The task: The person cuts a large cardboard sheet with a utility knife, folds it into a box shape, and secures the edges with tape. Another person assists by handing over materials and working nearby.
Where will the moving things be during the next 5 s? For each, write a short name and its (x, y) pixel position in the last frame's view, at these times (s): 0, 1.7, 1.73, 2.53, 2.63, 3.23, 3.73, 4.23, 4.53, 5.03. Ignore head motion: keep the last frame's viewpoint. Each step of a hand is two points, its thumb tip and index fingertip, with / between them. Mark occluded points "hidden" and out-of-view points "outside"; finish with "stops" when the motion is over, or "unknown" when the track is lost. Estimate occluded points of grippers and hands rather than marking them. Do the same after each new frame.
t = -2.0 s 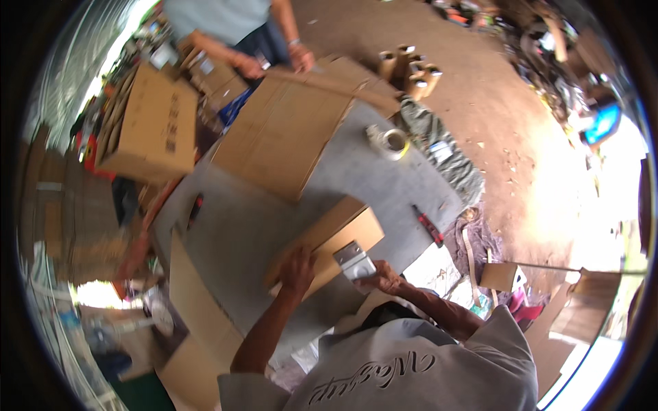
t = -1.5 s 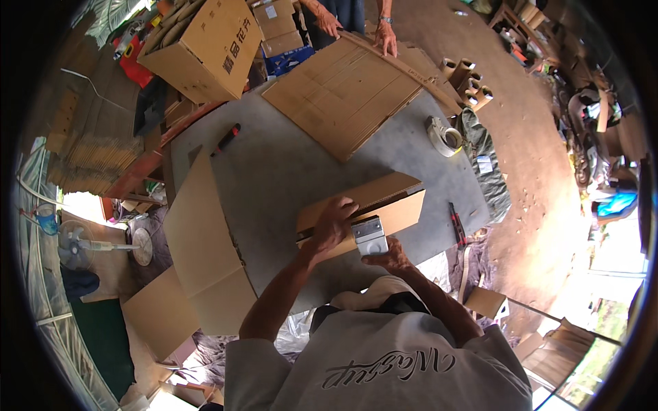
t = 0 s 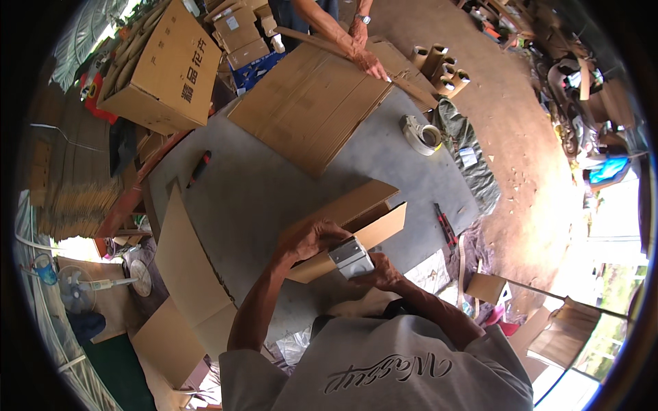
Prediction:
metal tape dispenser with yellow roll: (353, 261) (366, 254) (366, 254) (366, 251) stops
left hand: (341, 240)/(347, 240) (349, 260)/(347, 249) (349, 260)/(346, 250) (336, 249)/(349, 247) (332, 248)/(349, 246) (350, 242)/(356, 237) (353, 242)/(354, 237) (349, 241)/(354, 238) (348, 225)/(347, 229) (335, 209)/(335, 213)
right hand: (353, 284)/(353, 269) (367, 268)/(367, 260) (367, 268)/(367, 261) (359, 270)/(362, 254) (360, 271)/(365, 256) (361, 267)/(367, 250) (364, 269)/(368, 249) (369, 273)/(374, 254) (367, 268)/(372, 251) (365, 265)/(369, 254)

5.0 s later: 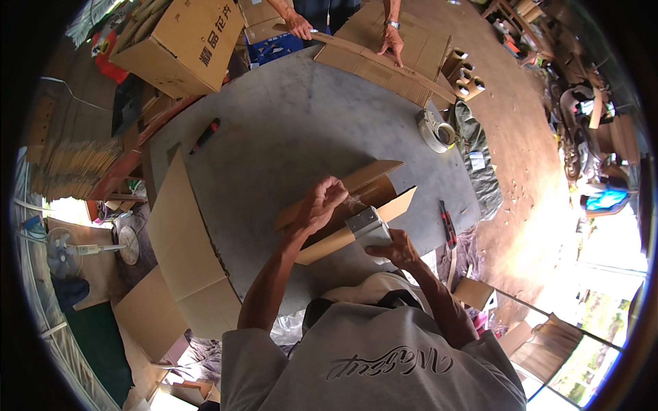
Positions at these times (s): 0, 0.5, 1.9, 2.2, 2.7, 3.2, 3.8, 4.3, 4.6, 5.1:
metal tape dispenser with yellow roll: (371, 232) (372, 232) (411, 282) (432, 289) (461, 288) (467, 285) (468, 282) (453, 286) (450, 291) (440, 317)
left hand: (346, 191)/(345, 195) (355, 199)/(355, 197) (412, 248)/(415, 250) (432, 265)/(432, 261) (466, 262)/(461, 261) (483, 261)/(482, 258) (481, 247)/(478, 245) (485, 276)/(485, 275) (481, 249)/(479, 249) (475, 210)/(478, 199)
right hand: (368, 252)/(373, 241) (370, 251)/(374, 241) (406, 306)/(415, 288) (425, 312)/(435, 296) (464, 300)/(460, 294) (471, 293)/(466, 297) (471, 287)/(465, 296) (454, 281)/(452, 291) (453, 290)/(446, 303) (443, 317)/(433, 329)

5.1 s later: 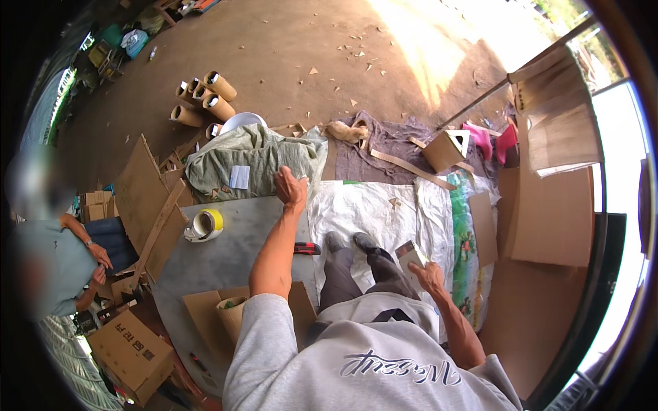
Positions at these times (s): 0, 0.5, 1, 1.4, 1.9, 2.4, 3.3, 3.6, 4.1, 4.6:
folded cardboard box sleeve: (242, 321) (242, 321) (242, 321) (242, 321) (242, 321) (242, 321) (242, 321) (242, 321) (263, 331) (276, 320)
metal tape dispenser with yellow roll: (412, 263) (419, 253) (401, 275) (372, 307) (307, 347) (289, 349) (213, 346) (211, 336) (250, 351) (268, 345)
left hand: (304, 178)/(290, 172) (319, 194)/(311, 186) (378, 332)/(368, 307) (368, 368)/(362, 361) (290, 376)/(293, 375) (270, 346)/(268, 345) (185, 334)/(189, 334) (195, 321)/(198, 321) (208, 344)/(213, 344) (222, 336)/(227, 335)
right hand: (410, 266)/(424, 272) (418, 272)/(423, 256) (407, 295)/(408, 278) (388, 326)/(367, 304) (328, 362)/(312, 346) (296, 360)/(299, 344) (205, 351)/(217, 346) (204, 340)/(211, 336) (246, 356)/(259, 352) (271, 347)/(272, 344)

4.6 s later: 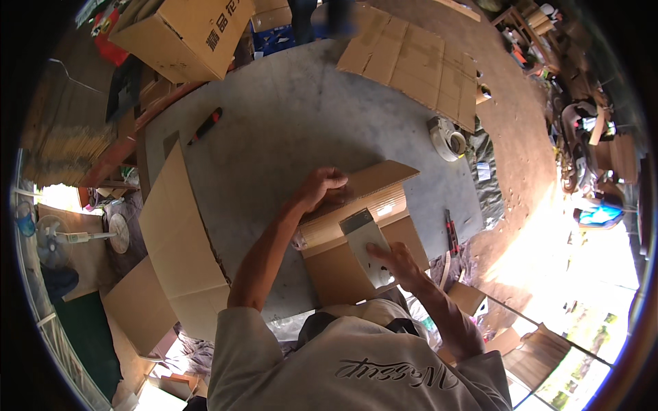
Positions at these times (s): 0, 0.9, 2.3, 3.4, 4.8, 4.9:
folded cardboard box sleeve: (357, 231) (358, 229) (348, 226) (359, 216) (359, 228) (358, 228)
metal tape dispenser with yellow roll: (368, 247) (371, 247) (368, 239) (367, 259) (370, 279) (371, 279)
left hand: (344, 177)/(345, 183) (358, 192)/(349, 189) (372, 289)/(376, 277) (345, 231)/(349, 212) (357, 242)/(373, 228) (356, 241)/(373, 228)
right hand: (374, 254)/(367, 250) (374, 247)/(369, 257) (369, 226)/(362, 229) (370, 260)/(370, 276) (373, 281)/(367, 294) (376, 283)/(368, 295)

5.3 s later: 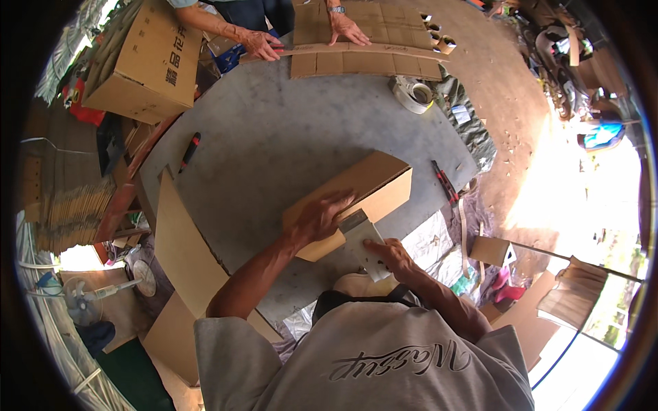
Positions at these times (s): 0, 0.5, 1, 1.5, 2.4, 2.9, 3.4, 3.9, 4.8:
metal tape dispenser with yellow roll: (365, 244) (372, 252) (366, 239) (374, 229) (378, 232) (380, 233) (414, 215) (434, 213) (403, 204)
left hand: (347, 213)/(353, 194) (342, 215)/(351, 196) (347, 219)/(353, 193) (355, 205)/(344, 196) (361, 201)/(343, 193) (354, 203)/(339, 189) (346, 205)/(332, 197) (435, 184)/(421, 172) (370, 155)/(368, 155)
right hand: (369, 243)/(368, 259) (378, 254)/(380, 268) (366, 238)/(368, 249) (368, 223)/(374, 234) (369, 231)/(366, 230) (367, 231)/(371, 231) (416, 220)/(411, 226) (445, 230)/(442, 220) (408, 205)/(407, 215)

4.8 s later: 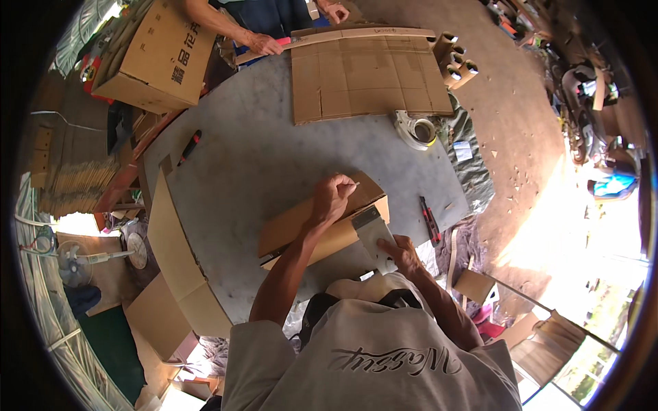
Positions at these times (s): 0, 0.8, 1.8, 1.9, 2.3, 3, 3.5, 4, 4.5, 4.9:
folded cardboard box sleeve: (325, 221) (324, 222) (325, 224) (326, 223) (328, 222) (335, 213) (335, 213) (335, 213) (335, 213) (336, 208)
metal tape dispenser with yellow roll: (376, 239) (376, 232) (383, 245) (386, 246) (383, 261) (399, 265) (375, 280) (319, 269) (319, 279) (323, 277)
left hand: (352, 186)/(351, 185) (349, 210)/(358, 193) (373, 220)/(360, 205) (374, 219)/(361, 203) (371, 217)/(362, 203) (362, 230)/(364, 219) (352, 261)/(355, 263) (281, 228)/(283, 230) (277, 222)/(275, 222) (291, 225)/(286, 225)
right hand: (379, 242)/(379, 250) (378, 233)/(378, 240) (382, 238)/(382, 249) (382, 239)/(381, 248) (378, 266)/(378, 261) (402, 283)/(404, 274) (381, 297)/(383, 281) (322, 275)/(326, 276) (323, 282)/(327, 286) (326, 281)/(330, 283)

